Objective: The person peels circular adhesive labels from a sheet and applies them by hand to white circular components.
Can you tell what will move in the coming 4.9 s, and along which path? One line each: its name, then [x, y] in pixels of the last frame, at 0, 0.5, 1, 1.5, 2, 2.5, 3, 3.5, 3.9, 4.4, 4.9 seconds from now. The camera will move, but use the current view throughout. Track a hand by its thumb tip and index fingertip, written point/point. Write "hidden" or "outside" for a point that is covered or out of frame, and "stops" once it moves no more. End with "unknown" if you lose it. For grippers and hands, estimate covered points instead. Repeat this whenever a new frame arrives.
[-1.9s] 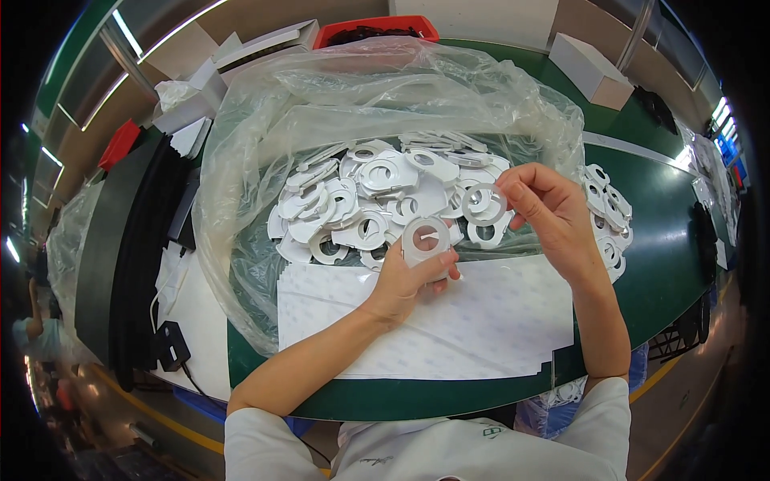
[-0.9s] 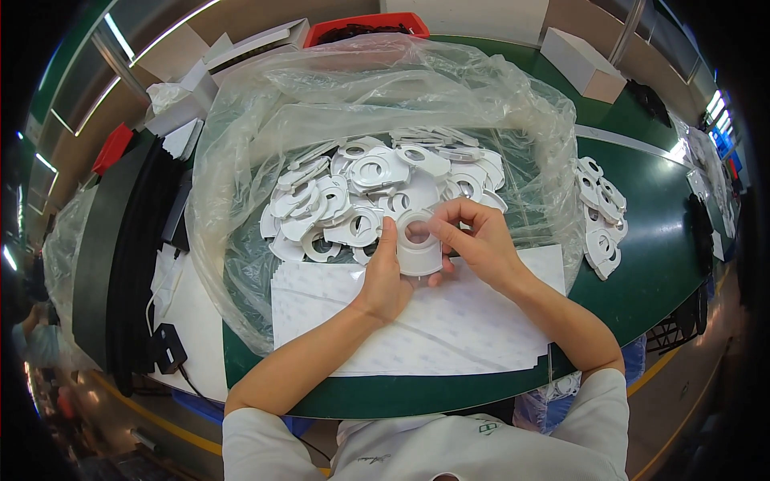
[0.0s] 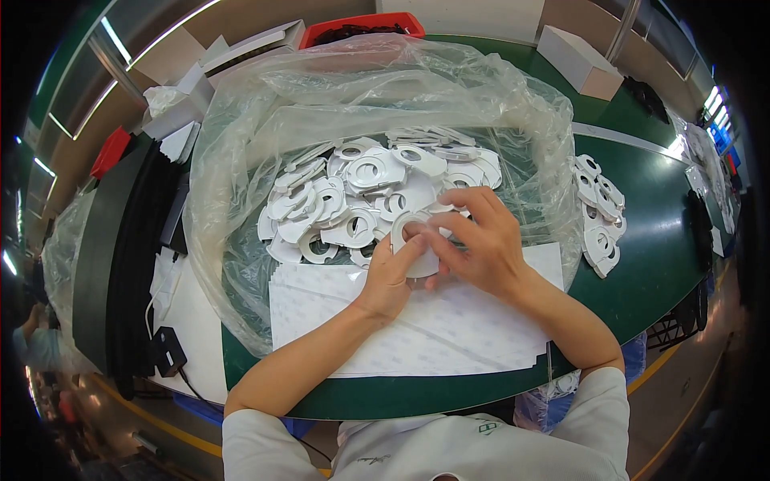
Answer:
white plastic component with round hole: [415, 244] [423, 247] [435, 258] [436, 257] [593, 190] hidden hidden hidden hidden hidden hidden
translucent ring adhesive label: [414, 232] [422, 233] [437, 246] [439, 246] hidden hidden hidden hidden hidden hidden hidden
translucent ring adhesive label: hidden hidden hidden hidden hidden hidden hidden [397, 376] [413, 226] stops
left hand: [423, 233]/[434, 234] [428, 237]/[433, 223] [396, 222]/[454, 233] [402, 215]/[454, 231] [297, 191]/[287, 187] [292, 185]/[284, 187] [374, 201]/[415, 217] [377, 214]/[428, 212] [376, 214]/[429, 220] stops
right hand: [436, 231]/[444, 221] [445, 223]/[438, 209] [435, 240]/[460, 231] [459, 233]/[461, 229] [604, 160]/[604, 152] [427, 332]/[418, 305] [439, 327]/[436, 303] [436, 357]/[433, 353] [432, 231]/[445, 217] [432, 230]/[445, 219] [432, 232]/[441, 226]

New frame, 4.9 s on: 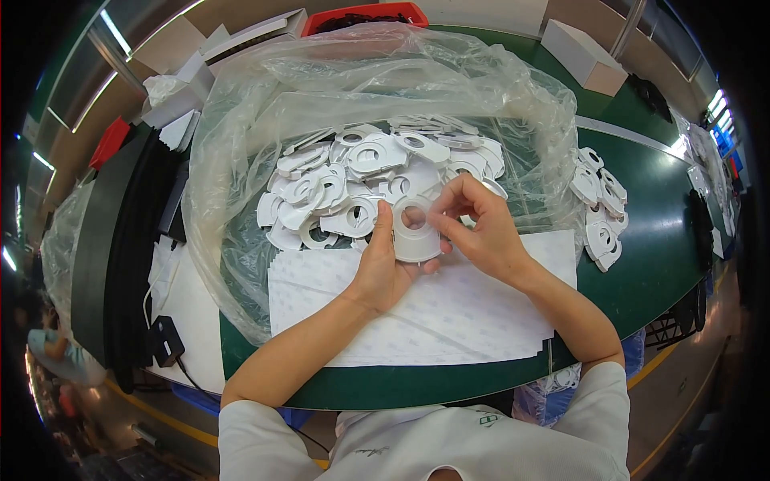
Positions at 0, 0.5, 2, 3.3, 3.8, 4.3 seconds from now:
white plastic component with round hole: [415, 228] [414, 228] [588, 177] hidden hidden hidden
left hand: [375, 199]/[428, 212] [373, 202]/[429, 206] [314, 193]/[305, 180] [391, 204]/[444, 211] stops
right hand: [435, 220]/[444, 214] [447, 213]/[441, 189] [606, 151]/[608, 148] [437, 363]/[439, 355] [450, 233]/[450, 219] [443, 226]/[450, 218]

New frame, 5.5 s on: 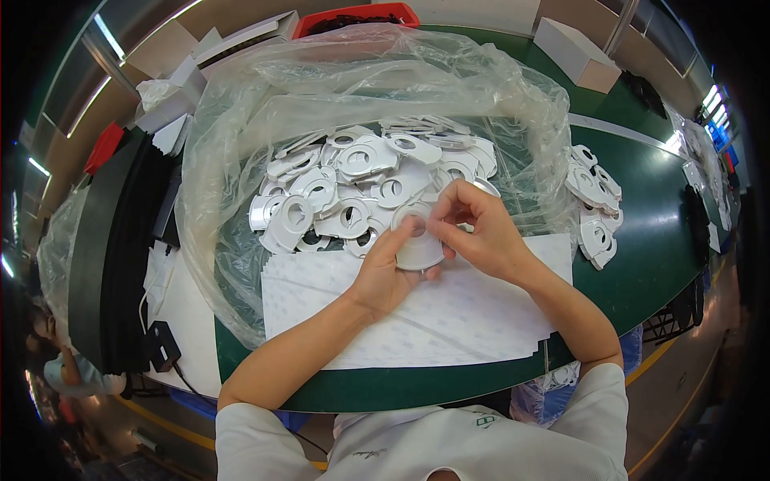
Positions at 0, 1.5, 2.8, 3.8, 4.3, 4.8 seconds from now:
white plastic component with round hole: [416, 237] [434, 248] hidden hidden hidden hidden
translucent ring adhesive label: [414, 224] [437, 237] hidden hidden hidden hidden
left hand: [406, 214]/[436, 220] [399, 210]/[443, 211] [347, 199]/[398, 202] [346, 205]/[394, 200] [357, 204]/[419, 210] [358, 204]/[423, 212]
right hand: [433, 228]/[441, 223] [461, 232]/[461, 226] [428, 277]/[427, 253] [431, 302]/[425, 292] [431, 220]/[436, 212] [418, 214]/[428, 210]

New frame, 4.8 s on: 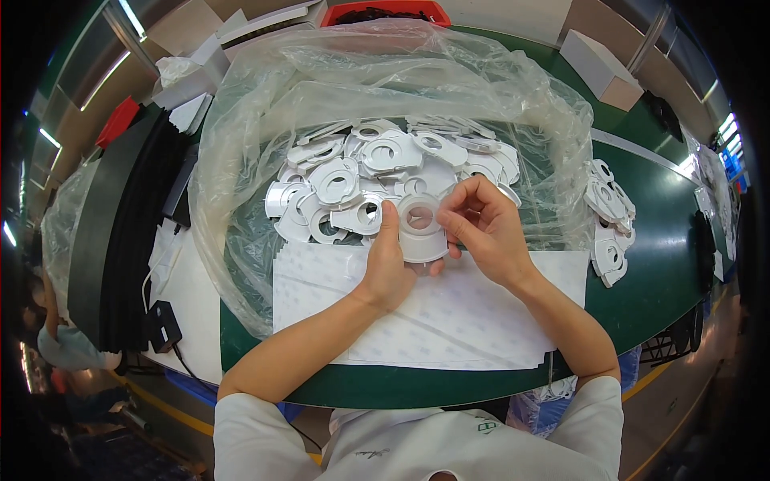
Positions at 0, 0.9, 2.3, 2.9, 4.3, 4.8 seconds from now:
white plastic component with round hole: [421, 228] [420, 227] [505, 188] hidden hidden hidden
white plastic component with round hole: hidden hidden hidden [341, 181] [426, 229] [430, 231]
translucent ring adhesive label: [420, 216] [419, 214] [505, 175] hidden hidden hidden
left hand: [381, 197]/[445, 212] [379, 198]/[429, 216] [412, 192]/[448, 200] [315, 191]/[346, 157] [395, 198]/[450, 207] [396, 194]/[450, 212]
right hand: [442, 214]/[452, 210] [445, 230]/[441, 221] [528, 165]/[527, 156] [434, 320]/[423, 297] [430, 317]/[432, 288] [474, 191]/[482, 170]

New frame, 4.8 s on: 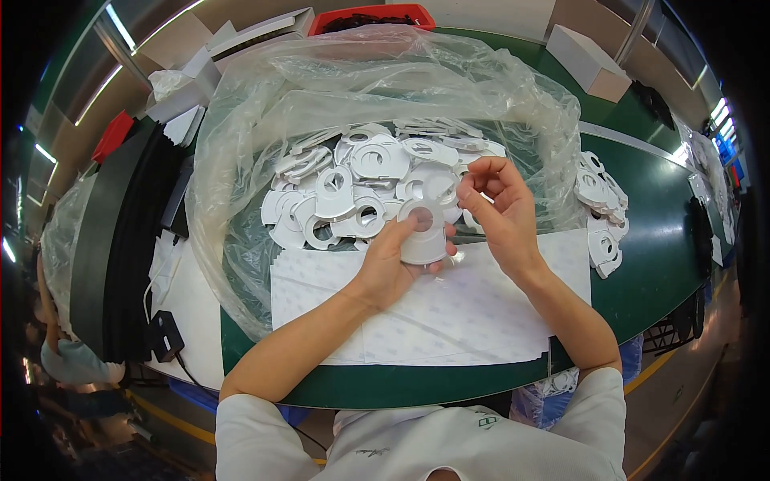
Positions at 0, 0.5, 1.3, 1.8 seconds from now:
translucent ring adhesive label: [443, 192] [419, 219] stops
left hand: [387, 197]/[441, 211] [380, 198]/[440, 209] [381, 199]/[426, 219] [379, 200]/[438, 211]
right hand: [462, 190]/[470, 169] [438, 219]/[442, 200] [443, 225]/[442, 212] [445, 217]/[443, 200]

